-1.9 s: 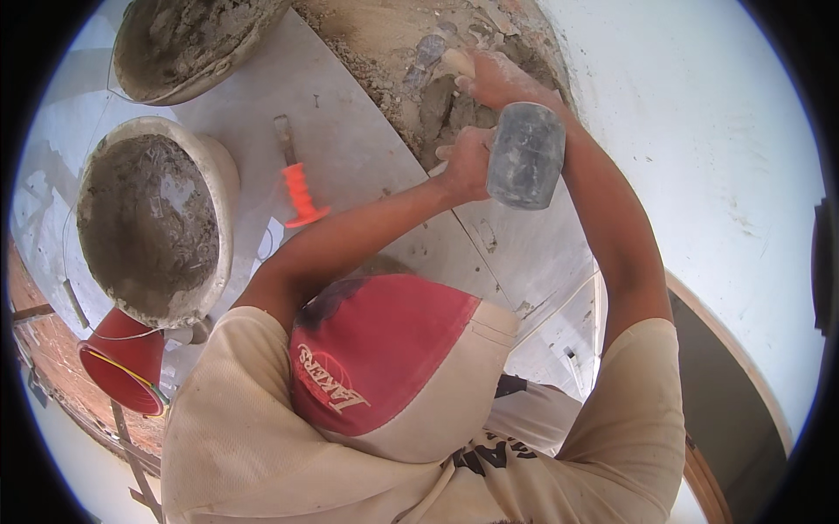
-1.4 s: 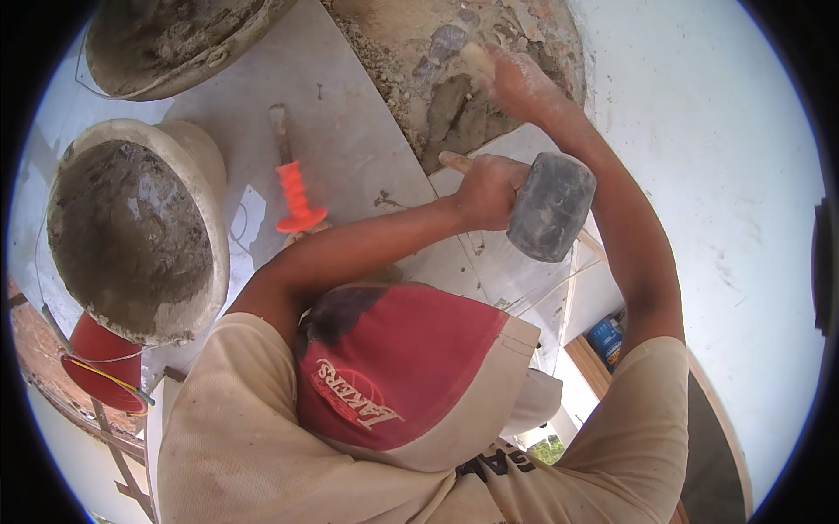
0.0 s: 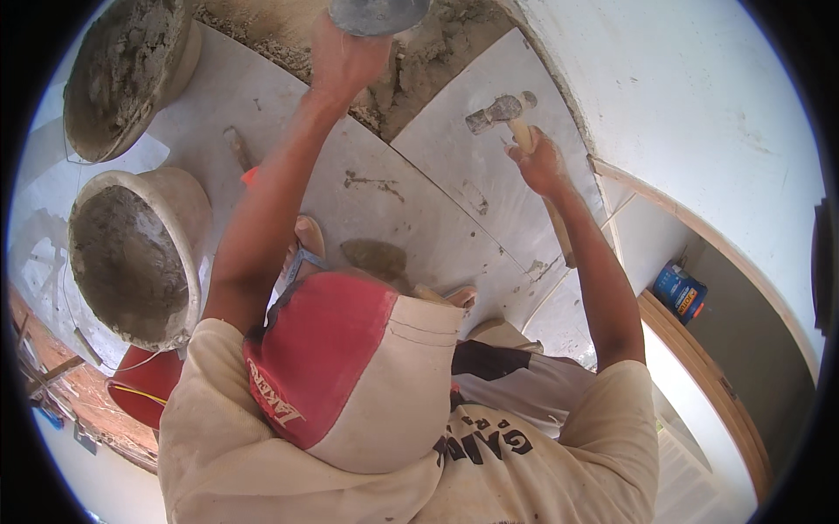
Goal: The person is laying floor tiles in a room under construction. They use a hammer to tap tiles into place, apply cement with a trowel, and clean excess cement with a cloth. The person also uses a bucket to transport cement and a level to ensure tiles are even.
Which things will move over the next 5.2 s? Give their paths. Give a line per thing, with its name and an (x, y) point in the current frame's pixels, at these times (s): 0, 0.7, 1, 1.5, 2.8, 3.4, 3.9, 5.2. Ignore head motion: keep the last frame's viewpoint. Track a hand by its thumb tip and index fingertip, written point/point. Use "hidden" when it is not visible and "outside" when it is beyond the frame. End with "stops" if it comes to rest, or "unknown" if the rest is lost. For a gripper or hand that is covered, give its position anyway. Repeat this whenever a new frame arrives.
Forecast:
black rubber mallet: (372, 16) (314, 29) (312, 32) (289, 60) stops
metal hammer with wooden handle: (532, 152) (483, 267) (467, 268) (464, 266) (518, 270) (556, 188) (536, 191) (539, 188)
left hand: (372, 22)/(352, 13) (309, 42)/(290, 40) (303, 43)/(288, 39) (396, 189)/(408, 154) (403, 196)/(412, 160) unknown
right hand: (510, 146)/(520, 135) (466, 262)/(472, 250) (448, 264)/(457, 251) (448, 263)/(461, 242) (551, 245)/(561, 221) (578, 203)/(609, 190) (553, 211)/(581, 184) (552, 222)/(576, 194)

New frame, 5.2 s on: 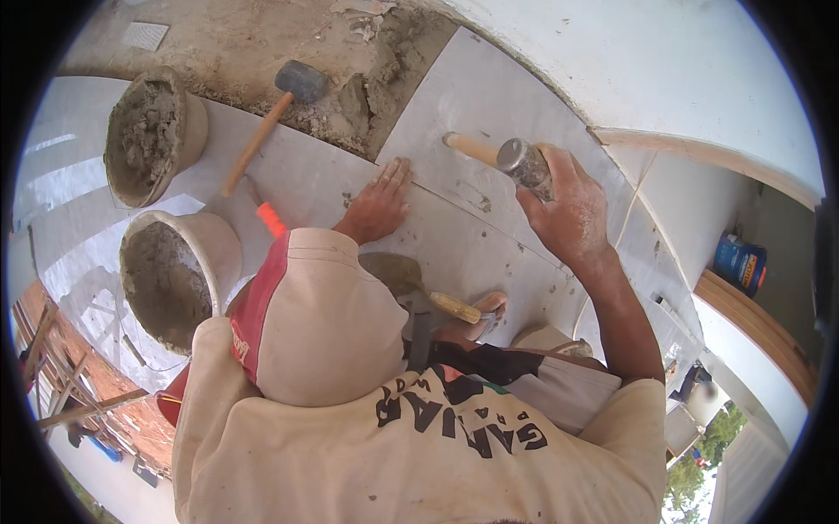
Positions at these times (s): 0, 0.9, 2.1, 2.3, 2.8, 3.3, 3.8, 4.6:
metal hammer with wooden handle: (492, 156) (516, 193) (497, 221) (461, 195) (334, 141) (313, 135) (317, 138) (325, 141)
cement trowel with wooden handle: (421, 287) (421, 287) (421, 287) (421, 287) (418, 288) (543, 85) (527, 58) (515, 55)
left hand: (407, 205)/(407, 171) (404, 205)/(407, 171) (448, 223)/(451, 180) (454, 215)/(447, 201) (356, 150)/(345, 158) (328, 149)/(317, 156) (331, 151)/(322, 156) (338, 151)/(323, 152)
right hand: (520, 187)/(531, 149) (539, 210)/(553, 176) (520, 207)/(541, 172) (502, 194)/(510, 165) (438, 315)/(441, 291) (560, 135)/(571, 112) (556, 92)/(550, 72) (533, 88)/(531, 84)

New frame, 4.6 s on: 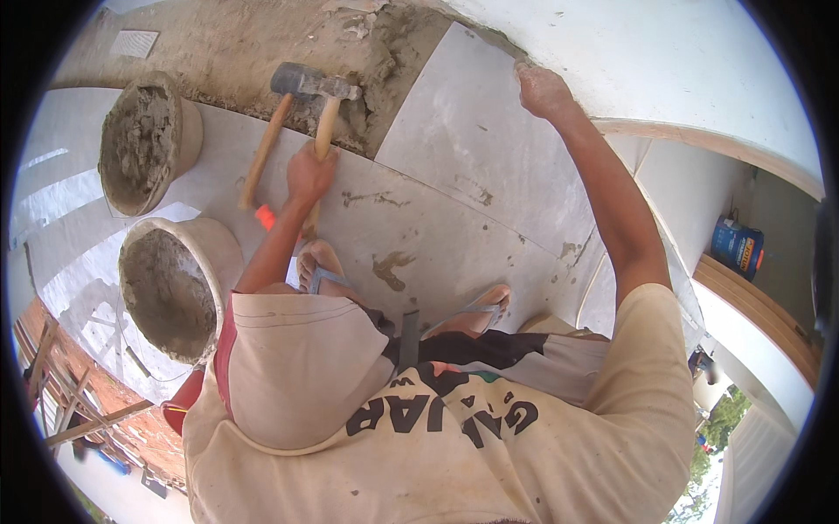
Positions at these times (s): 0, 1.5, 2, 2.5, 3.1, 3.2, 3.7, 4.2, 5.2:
metal hammer with wooden handle: (323, 141) (317, 141) (323, 138) (410, 142) (507, 158) (491, 159) (481, 151) (530, 169) (586, 236)
cement trowel with wooden handle: (509, 50) (508, 53) (514, 53) (559, 93) stops
left hand: (336, 151)/(321, 153) (334, 149)/(314, 151) (337, 150)/(319, 150) (402, 168)/(388, 153) unknown
right hand: (528, 82)/(525, 78) (530, 86)/(524, 70) (532, 82)/(530, 67) (430, 120)/(438, 114) (536, 169)/(551, 136) (524, 172)/(537, 139) (512, 174)/(524, 141) (550, 186)/(566, 153) (603, 242)/(618, 229)

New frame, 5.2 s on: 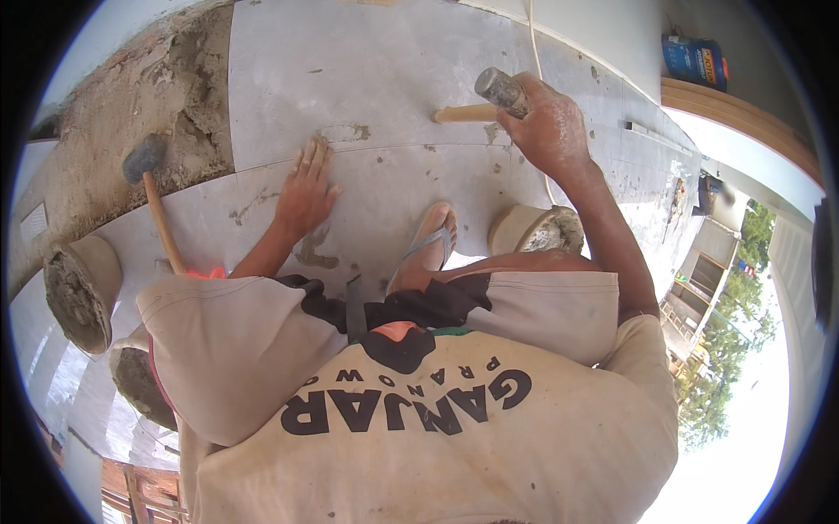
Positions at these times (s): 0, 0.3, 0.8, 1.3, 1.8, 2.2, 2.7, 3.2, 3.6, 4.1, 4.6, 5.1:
metal hammer with wooden handle: (478, 111) (520, 122) (548, 123) (558, 106) (580, 73) (565, 52) (573, 38) (560, 87) (558, 112) (555, 109) (568, 122) (579, 121)
right hand: (504, 107)/(516, 83) (544, 119)/(558, 101) (567, 122)/(581, 111) (571, 105)/(584, 93) (589, 80)/(604, 73) (576, 54)/(593, 47) (578, 41)/(595, 33) (569, 87)/(582, 72) (564, 121)/(579, 104) (567, 115)/(580, 101) (583, 126)/(596, 118) (594, 124)/(605, 118)

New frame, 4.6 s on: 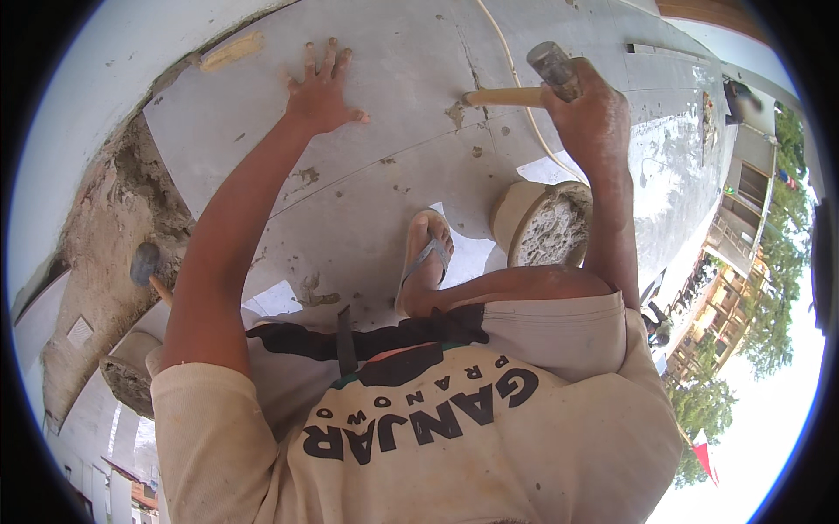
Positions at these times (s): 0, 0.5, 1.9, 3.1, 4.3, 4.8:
metal hammer with wooden handle: (520, 96) (535, 90) (398, 137) (362, 249) stops
right hand: (549, 88)/(566, 71) (563, 82)/(579, 67) (456, 98)/(467, 63) (373, 215)/(388, 187) (469, 112)/(472, 111) (479, 106)/(479, 107)

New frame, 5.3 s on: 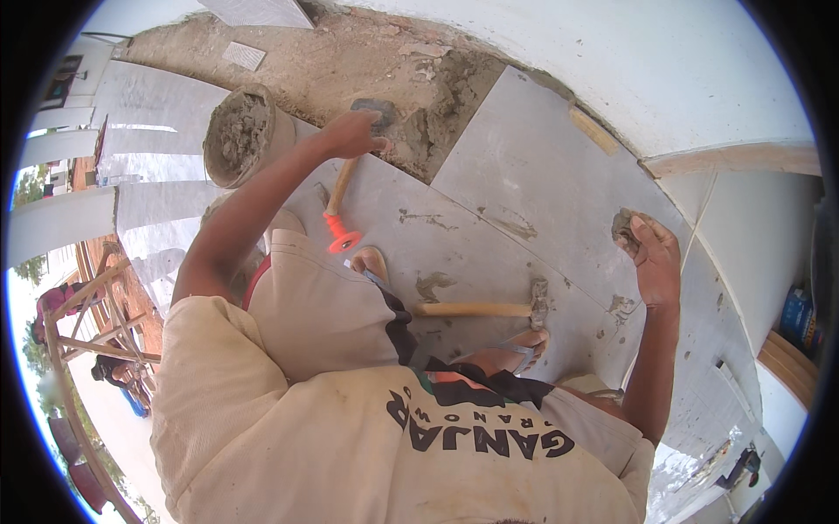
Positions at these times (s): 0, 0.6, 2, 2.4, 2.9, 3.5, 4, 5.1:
left hand: (386, 149)/(379, 123) (383, 195)/(370, 175) (477, 295)/(494, 274) (450, 339)/(465, 314) outside/(502, 434) unknown
right hand: (637, 219)/(623, 214) (421, 103)/(438, 69) (595, 282)/(605, 272) (659, 354)/(661, 346) outside outside outside outside

